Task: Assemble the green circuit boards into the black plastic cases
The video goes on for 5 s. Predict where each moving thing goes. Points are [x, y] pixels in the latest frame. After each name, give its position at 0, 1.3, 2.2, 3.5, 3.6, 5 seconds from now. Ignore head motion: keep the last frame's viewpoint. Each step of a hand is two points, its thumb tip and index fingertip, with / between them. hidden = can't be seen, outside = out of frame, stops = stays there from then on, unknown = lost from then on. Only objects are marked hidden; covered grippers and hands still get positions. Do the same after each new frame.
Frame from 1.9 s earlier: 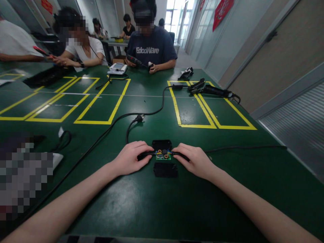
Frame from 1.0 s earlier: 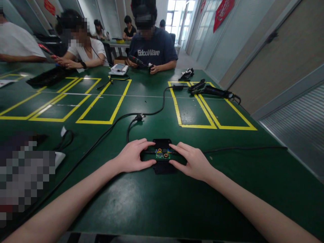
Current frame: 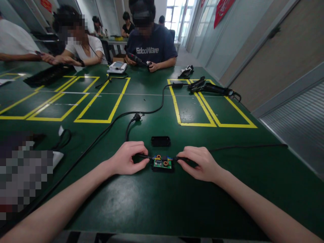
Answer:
green circuit board with power cord: [163, 162] [162, 155] [162, 155] [163, 156] [163, 156] hidden
black plastic case base: [163, 168] [163, 158] [162, 158] [163, 159] [163, 159] [163, 162]
black plastic case lid: [161, 141] [161, 141] [161, 141] [164, 145] [164, 145] [163, 157]
left hand: [148, 159]/[146, 160] [149, 155]/[154, 154] [151, 158]/[153, 157] [152, 160]/[157, 142] [151, 160]/[157, 140] [158, 160]/[161, 152]
right hand: [179, 160]/[177, 161] [176, 156]/[171, 155] [177, 157]/[167, 156] [174, 149]/[171, 141] [174, 149]/[171, 142] [167, 165]/[161, 153]

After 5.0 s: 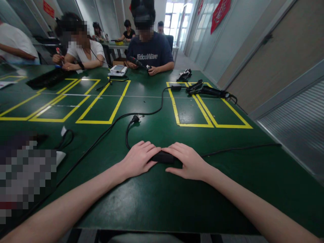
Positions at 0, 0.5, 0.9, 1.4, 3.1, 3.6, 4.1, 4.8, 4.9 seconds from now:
black plastic case base: [163, 161] [164, 163] [164, 164] [163, 164] [239, 127] [235, 128] [231, 130] stops
black plastic case lid: [163, 156] [164, 158] [164, 160] [163, 158] [239, 124] [236, 122] stops
left hand: [158, 159]/[161, 152] [162, 163]/[162, 154] [164, 166]/[162, 155] [165, 165]/[157, 159] [159, 170]/[165, 167] stops
right hand: [167, 164]/[161, 152] [167, 164]/[162, 156] [169, 164]/[161, 157] [166, 167]/[163, 157] [232, 125]/[239, 125] unknown

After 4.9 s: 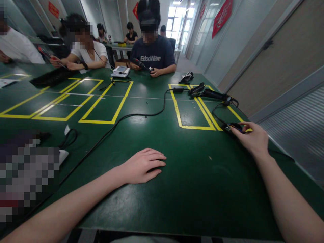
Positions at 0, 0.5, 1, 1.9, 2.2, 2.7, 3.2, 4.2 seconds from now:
green circuit board with power cord: [237, 128] [243, 127] [221, 131] [167, 165] [167, 166] [163, 161] [163, 158] [161, 154]
black plastic case base: [232, 132] [231, 132] [215, 131] [164, 184] [164, 184] [165, 172] [165, 169] [164, 166]
black plastic case lid: [236, 125] [236, 125] [223, 127] [165, 150] [163, 149] [163, 148] [163, 146] [161, 144]
left hand: [161, 171]/[167, 169] [161, 171]/[166, 168] [161, 171]/[166, 169] [165, 179]/[169, 154] [159, 163]/[164, 157] [156, 159]/[160, 157] [155, 157]/[158, 157] [157, 163]/[158, 146]
right hand: [231, 129]/[236, 128] [236, 126]/[247, 118] [213, 132]/[216, 128] [166, 169]/[162, 160] [166, 173]/[161, 159] [170, 165]/[163, 157] [169, 162]/[163, 155] [178, 154]/[173, 154]

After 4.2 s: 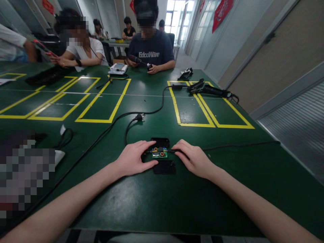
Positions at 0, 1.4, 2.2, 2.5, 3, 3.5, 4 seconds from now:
green circuit board with power cord: [159, 153] [159, 160] [159, 157] [159, 156] [159, 158] [159, 158] hidden
black plastic case base: [164, 167] [164, 167] [159, 160] stops
black plastic case lid: [160, 142] [160, 142] [160, 142] [160, 142] [161, 146] [161, 147] [160, 155]
left hand: [155, 161]/[156, 144] [148, 159]/[148, 159] [150, 154]/[148, 159] [151, 156]/[150, 141] [155, 164]/[160, 139] [155, 164]/[160, 144] [155, 165]/[153, 158]
right hand: [176, 152]/[171, 152] [176, 162]/[169, 160] [174, 159]/[170, 161] [175, 158]/[168, 154] [171, 151]/[168, 143] [170, 152]/[169, 148] [169, 163]/[168, 159]

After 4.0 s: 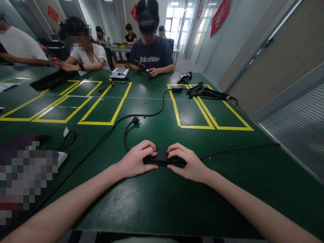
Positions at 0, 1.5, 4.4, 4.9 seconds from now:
black plastic case base: [161, 163] [162, 165] [230, 131] [228, 130]
black plastic case lid: [161, 157] [162, 160] [233, 123] [232, 123]
left hand: [156, 167]/[154, 159] [164, 168]/[162, 156] [155, 162]/[158, 160] [155, 163]/[158, 160]
right hand: [170, 165]/[169, 161] [168, 167]/[161, 157] [240, 125]/[239, 126] [229, 128]/[234, 122]

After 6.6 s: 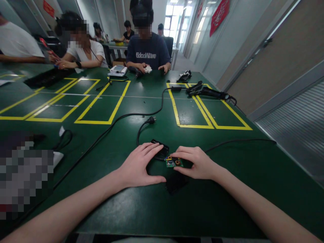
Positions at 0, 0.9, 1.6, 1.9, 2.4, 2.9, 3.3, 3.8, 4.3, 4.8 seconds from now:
green circuit board with power cord: [173, 162] [168, 162] [159, 162] [158, 160] [158, 156] [159, 156] [160, 163] stops
black plastic case base: [177, 183] [162, 175] [159, 175] [160, 174] [160, 168] [160, 168] [160, 168] [160, 163] stops
left hand: [164, 182]/[164, 147] [153, 164]/[162, 152] [153, 168]/[156, 155] [153, 164]/[155, 156] [155, 158]/[156, 149] [149, 155]/[150, 154] [147, 162]/[150, 163] [148, 159]/[150, 160] [149, 158]/[148, 163] [149, 155]/[150, 159]
right hand: [174, 167]/[169, 160] [165, 167]/[161, 160] [175, 163]/[176, 165] [170, 167]/[167, 154] [169, 163]/[165, 151] [176, 156]/[174, 157] [175, 162]/[172, 162] [174, 160]/[169, 159] [171, 159]/[172, 162] [168, 157]/[172, 162]

